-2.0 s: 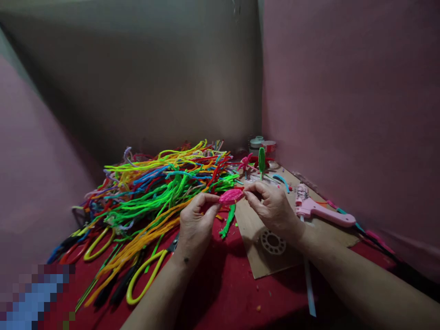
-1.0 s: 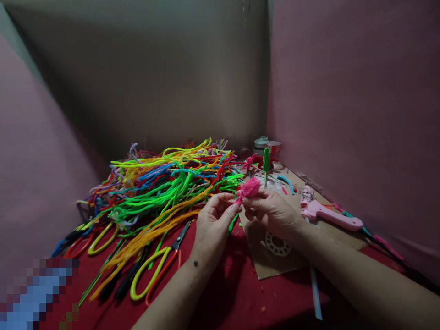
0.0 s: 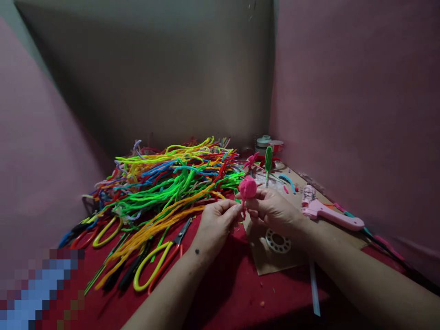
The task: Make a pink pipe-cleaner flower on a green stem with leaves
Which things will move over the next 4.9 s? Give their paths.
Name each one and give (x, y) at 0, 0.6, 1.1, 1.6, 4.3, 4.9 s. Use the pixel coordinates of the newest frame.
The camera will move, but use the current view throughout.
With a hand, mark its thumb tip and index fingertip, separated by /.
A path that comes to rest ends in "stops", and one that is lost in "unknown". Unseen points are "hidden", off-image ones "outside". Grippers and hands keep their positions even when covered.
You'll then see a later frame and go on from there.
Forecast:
pink pipe-cleaner flower bud: (247, 191) (235, 182) (243, 186) (256, 203) (246, 207) (246, 207)
left hand: (247, 205)/(245, 219) (237, 198)/(236, 209) (242, 202)/(238, 214) (249, 211)/(249, 223) (72, 288)/(59, 308) outside
right hand: (242, 204)/(239, 198) (245, 202)/(243, 194) (269, 169)/(271, 173) (281, 161)/(283, 167) (252, 206)/(258, 214) (230, 269)/(231, 276)

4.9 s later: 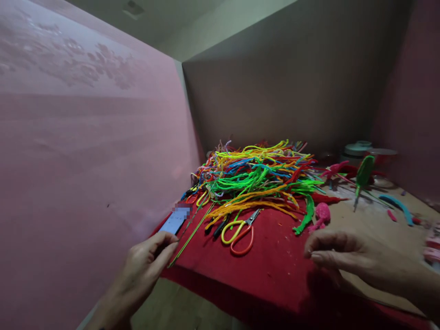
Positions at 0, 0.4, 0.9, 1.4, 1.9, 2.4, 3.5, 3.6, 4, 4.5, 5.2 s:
green-wrapped wire stem: (184, 233) (290, 257) (319, 247) (327, 255) (332, 250) (337, 252) (343, 247) (345, 247) (324, 249) (329, 241) (357, 262)
left hand: (177, 245)/(177, 250) (273, 279)/(271, 291) (309, 292)/(308, 310) (313, 289)/(318, 303) (328, 300)/(329, 322) (323, 297)/(329, 317) (327, 305)/(333, 317) (330, 305)/(339, 322) (329, 298)/(330, 327) (329, 294)/(323, 314) (327, 304)/(335, 313)
right hand: (310, 256)/(308, 263) (305, 237)/(302, 245) (318, 246)/(320, 258) (331, 249)/(334, 260) (335, 245)/(332, 254) (333, 255)/(336, 266) (336, 261)/(337, 280) (342, 265)/(339, 278) (335, 286)/(339, 297) (357, 296)/(371, 326) (337, 290)/(339, 307)

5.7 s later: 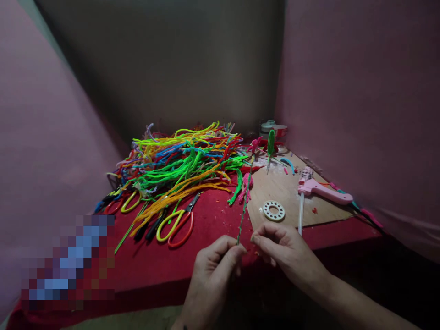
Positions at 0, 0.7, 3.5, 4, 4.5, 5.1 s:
green-wrapped wire stem: (245, 205) (258, 207) (269, 231) (269, 244) (248, 218) (246, 199)
left hand: (242, 249)/(242, 269) (252, 258)/(253, 276) unknown
right hand: (253, 237)/(256, 249) (253, 235)/(253, 249) (300, 191)/(298, 196) (302, 187)/(299, 194) (255, 224)/(248, 229) (244, 194)/(240, 198)

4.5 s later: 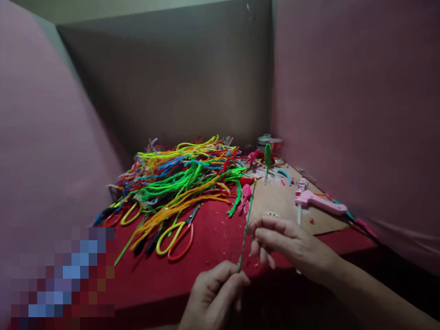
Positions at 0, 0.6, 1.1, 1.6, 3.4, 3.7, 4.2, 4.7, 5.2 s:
green-wrapped wire stem: (246, 229) (244, 211) (240, 193) (227, 190) (226, 191) (227, 194) (226, 192) (225, 194) (228, 189)
scissors with yellow and red handles: (177, 235) (183, 234) (152, 256) (188, 234) (169, 238) stops
yellow and black pliers: (146, 244) (146, 244) (146, 244) (146, 244) hidden (128, 269) (206, 244) (196, 209) (201, 208)
left hand: (245, 271)/(242, 301) (180, 235)/(181, 233) (173, 258)/(175, 237) (189, 227)/(186, 225) unknown
right hand: (253, 235)/(247, 240) (243, 205)/(238, 210) (240, 193)/(232, 194) (233, 196)/(228, 197) (237, 201)/(231, 199) (237, 204)/(229, 201) (237, 203)/(230, 201) (229, 206)/(228, 204) (233, 201)/(229, 200)

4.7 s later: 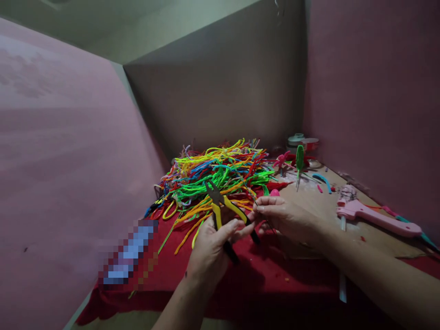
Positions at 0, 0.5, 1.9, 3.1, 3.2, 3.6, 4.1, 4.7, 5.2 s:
green-wrapped wire stem: (252, 198) (255, 193) (255, 205) (255, 203) (254, 206) (254, 207) (253, 207) (254, 207) (270, 208)
yellow and black pliers: (224, 211) (229, 210) (238, 215) (226, 215) stops
left hand: (240, 220)/(239, 214) (241, 225)/(242, 210) (241, 235)/(241, 234) (232, 229)/(230, 223) stops
right hand: (256, 210)/(255, 209) (260, 206)/(256, 204) (259, 209)/(249, 210) (265, 212)/(256, 206) (265, 215)/(257, 210) (263, 210)/(258, 211) (262, 211)/(257, 212) (263, 207)/(257, 211) (267, 189)/(265, 198)

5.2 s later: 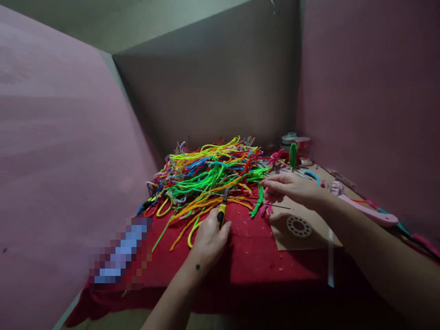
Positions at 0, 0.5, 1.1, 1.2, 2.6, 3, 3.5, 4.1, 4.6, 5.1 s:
green-wrapped wire stem: (265, 203) (239, 193) (236, 180) (236, 179) (239, 183) (253, 172) (264, 171) (294, 171) (273, 182) (265, 179)
yellow and black pliers: (222, 209) (223, 208) (224, 192) (225, 192) (226, 193) (234, 196) (168, 240) (179, 222) (172, 234) (172, 234)
left hand: (228, 222)/(226, 218) (230, 219)/(228, 215) (230, 209)/(230, 204) (231, 208)/(231, 204) (235, 206)/(233, 203) (236, 213)/(239, 209) (180, 250)/(178, 236) (183, 221)/(176, 225) (260, 187)/(262, 188) (261, 187)/(259, 189)
right hand: (262, 185)/(260, 194) (239, 197)/(237, 204) (239, 185)/(238, 188) (240, 184)/(238, 188) (247, 188)/(246, 194) (253, 173)/(256, 175) (267, 174)/(264, 175) (289, 160)/(288, 161) (273, 173)/(277, 176) (270, 177)/(270, 178)

